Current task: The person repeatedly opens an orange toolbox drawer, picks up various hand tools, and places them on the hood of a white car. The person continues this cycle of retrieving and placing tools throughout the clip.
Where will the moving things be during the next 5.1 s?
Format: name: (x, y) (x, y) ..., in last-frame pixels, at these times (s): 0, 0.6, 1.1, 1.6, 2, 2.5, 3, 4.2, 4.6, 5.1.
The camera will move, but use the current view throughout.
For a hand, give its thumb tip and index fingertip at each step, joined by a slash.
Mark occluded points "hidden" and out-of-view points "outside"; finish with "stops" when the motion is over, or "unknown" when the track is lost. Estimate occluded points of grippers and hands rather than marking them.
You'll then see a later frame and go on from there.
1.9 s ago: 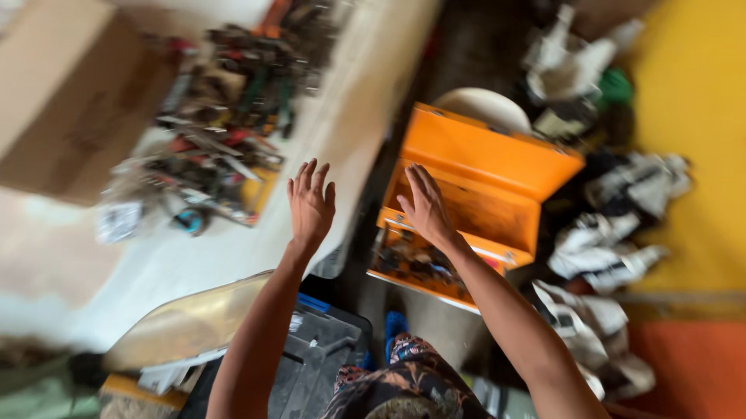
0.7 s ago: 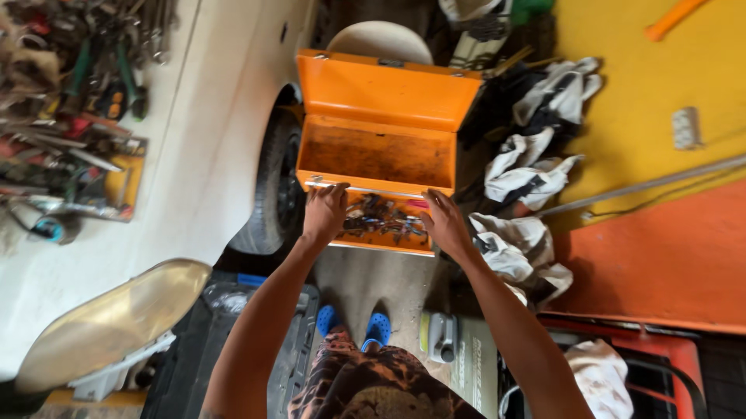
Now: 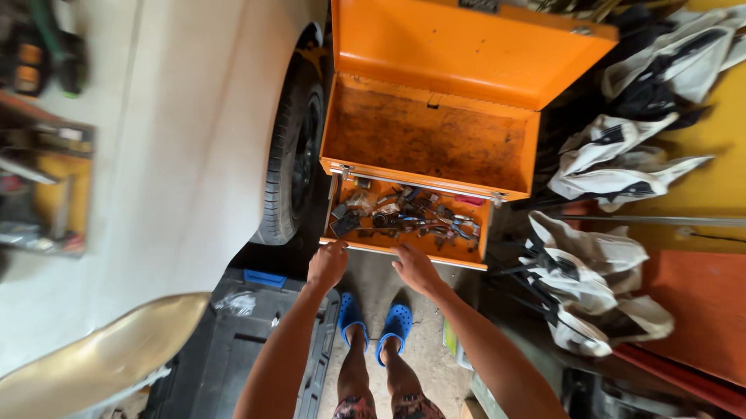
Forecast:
small dark tool with yellow trim and metal tip: (349, 219) (350, 206) (351, 197) (352, 203) (373, 216) (398, 208) (416, 199) (20, 253) outside outside
small dirty plastic bag of parts: (359, 203) (359, 203) (359, 190) (373, 206) (393, 245) (485, 284) (489, 265) (71, 235) outside outside
left hand: (343, 251)/(344, 247) (354, 203)/(350, 189) (351, 206)/(349, 196) (357, 207)/(350, 199) (376, 225)/(382, 212) (392, 211)/(396, 202) (414, 208)/(412, 187) (56, 243)/(68, 249) outside outside
right hand: (393, 264)/(393, 249) (366, 205)/(370, 177) (373, 199)/(372, 181) (372, 213)/(378, 195) (398, 230)/(390, 224) (461, 232)/(446, 207) (465, 212)/(455, 201) (104, 211)/(104, 190) (32, 181)/(30, 157) outside

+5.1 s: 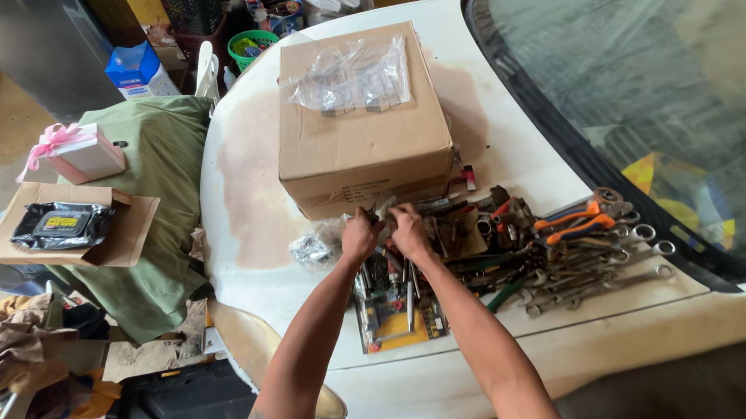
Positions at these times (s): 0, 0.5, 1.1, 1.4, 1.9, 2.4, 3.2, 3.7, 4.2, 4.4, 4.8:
left hand: (385, 221)/(365, 216) (386, 220)/(368, 210) (382, 241)/(367, 207) (392, 261)/(383, 228) (455, 391)/(462, 348) outside outside outside outside outside outside
right hand: (392, 227)/(390, 211) (397, 236)/(390, 210) (407, 245)/(411, 222) (415, 272)/(431, 245) outside/(517, 409) outside outside outside outside outside outside

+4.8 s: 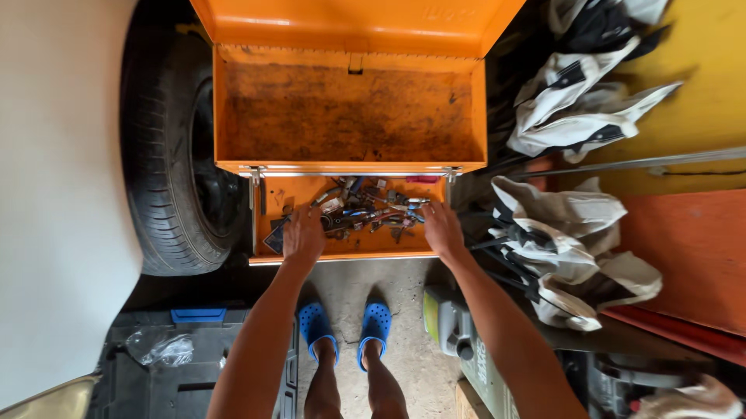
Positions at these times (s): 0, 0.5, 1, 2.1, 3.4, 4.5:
blue-handled needle-nose pliers: (409, 207) (409, 207) (421, 214) (426, 253) outside outside
left hand: (318, 225)/(317, 211) (324, 215)/(324, 209) (363, 241)/(364, 230) (418, 253)/(408, 241) outside outside
right hand: (430, 220)/(424, 207) (418, 223)/(418, 201) (429, 220)/(432, 216) (455, 287)/(436, 251) unknown

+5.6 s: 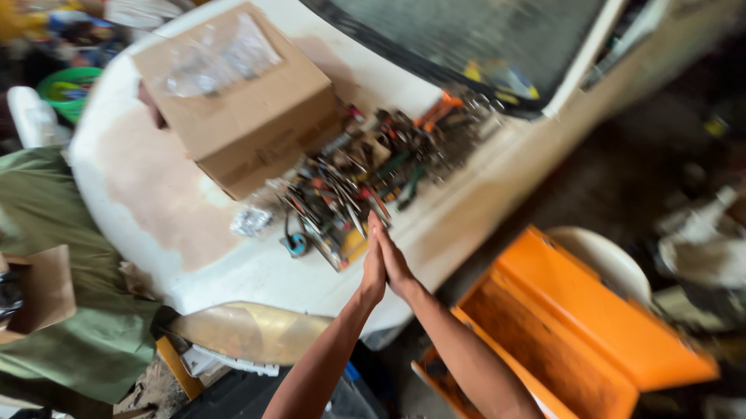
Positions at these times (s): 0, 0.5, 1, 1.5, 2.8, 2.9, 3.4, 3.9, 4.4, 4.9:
dark metal snap-ring pliers: hidden hidden hidden hidden hidden hidden hidden (468, 331) (473, 332) (500, 336)
small metal tool with blue tip: hidden hidden hidden hidden hidden hidden hidden (476, 333) (482, 334) (512, 339)
left hand: (372, 230)/(374, 216) (466, 289)/(469, 274) (558, 351)/(568, 340) (579, 375)/(579, 358) (455, 346)/(454, 344) (451, 343)/(451, 341) (455, 331)/(461, 323) (463, 332)/(470, 328) (468, 327)/(468, 326) (503, 344)/(503, 344)
right hand: (381, 226)/(373, 214) (469, 287)/(461, 273) (576, 364)/(569, 338) (621, 388)/(582, 357) (487, 391)/(491, 386) (489, 386)/(492, 381) (483, 342)/(482, 334) (479, 337)/(477, 328) (486, 345)/(486, 342) (504, 366)/(506, 357)

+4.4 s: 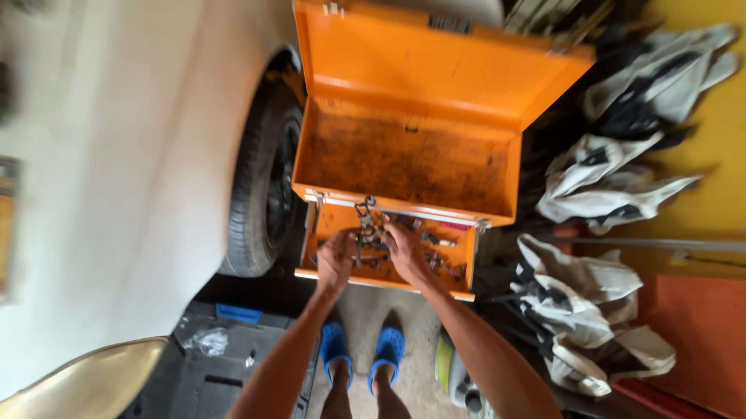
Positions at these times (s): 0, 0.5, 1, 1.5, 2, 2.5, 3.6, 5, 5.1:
dark metal snap-ring pliers: (361, 233) (384, 232) (345, 245) (162, 239) (3, 264) outside outside hidden hidden
small metal tool with blue tip: (375, 226) (401, 225) (370, 238) (215, 200) (56, 208) outside outside hidden hidden
left hand: (351, 233)/(352, 229) (392, 242)/(395, 237) (347, 266)/(343, 255) (158, 245)/(180, 235) (1, 275)/(2, 242) outside outside (67, 206)/(19, 158) (128, 211)/(92, 159)
right hand: (385, 236)/(384, 231) (407, 269)/(405, 253) (360, 251)/(359, 223) (210, 227)/(217, 200) (44, 226)/(66, 205) outside outside (167, 202)/(161, 129) (225, 209)/(229, 137)

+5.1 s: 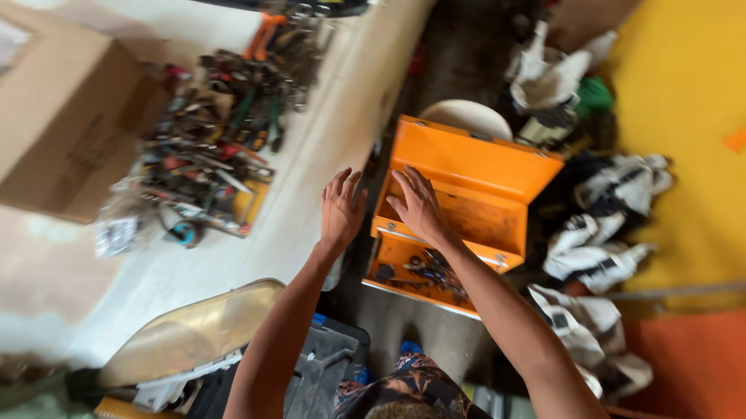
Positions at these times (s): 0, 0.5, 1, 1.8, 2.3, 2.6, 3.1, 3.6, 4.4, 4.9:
L-shaped metal hex wrench: hidden hidden hidden (422, 257) (422, 257) (422, 257) (425, 253) (434, 250) (432, 235) (410, 246)
long thin metal tool: hidden hidden hidden hidden hidden hidden (444, 268) (443, 267) (435, 261) (425, 241)
left hand: (362, 192)/(357, 173) (467, 218)/(466, 197) (468, 240)/(466, 221) (399, 273)/(399, 267) (398, 267)/(400, 262) (403, 267)/(403, 262) (403, 267)/(402, 261) (404, 261)/(410, 256) (417, 245)/(416, 245) (390, 236)/(389, 234)
right hand: (388, 198)/(397, 171) (485, 237)/(501, 212) (508, 263)/(521, 239) (460, 297)/(460, 291) (454, 277)/(455, 269) (449, 275)/(452, 270) (449, 275)/(447, 271) (453, 280)/(453, 278) (449, 280)/(449, 272) (439, 263)/(439, 255)

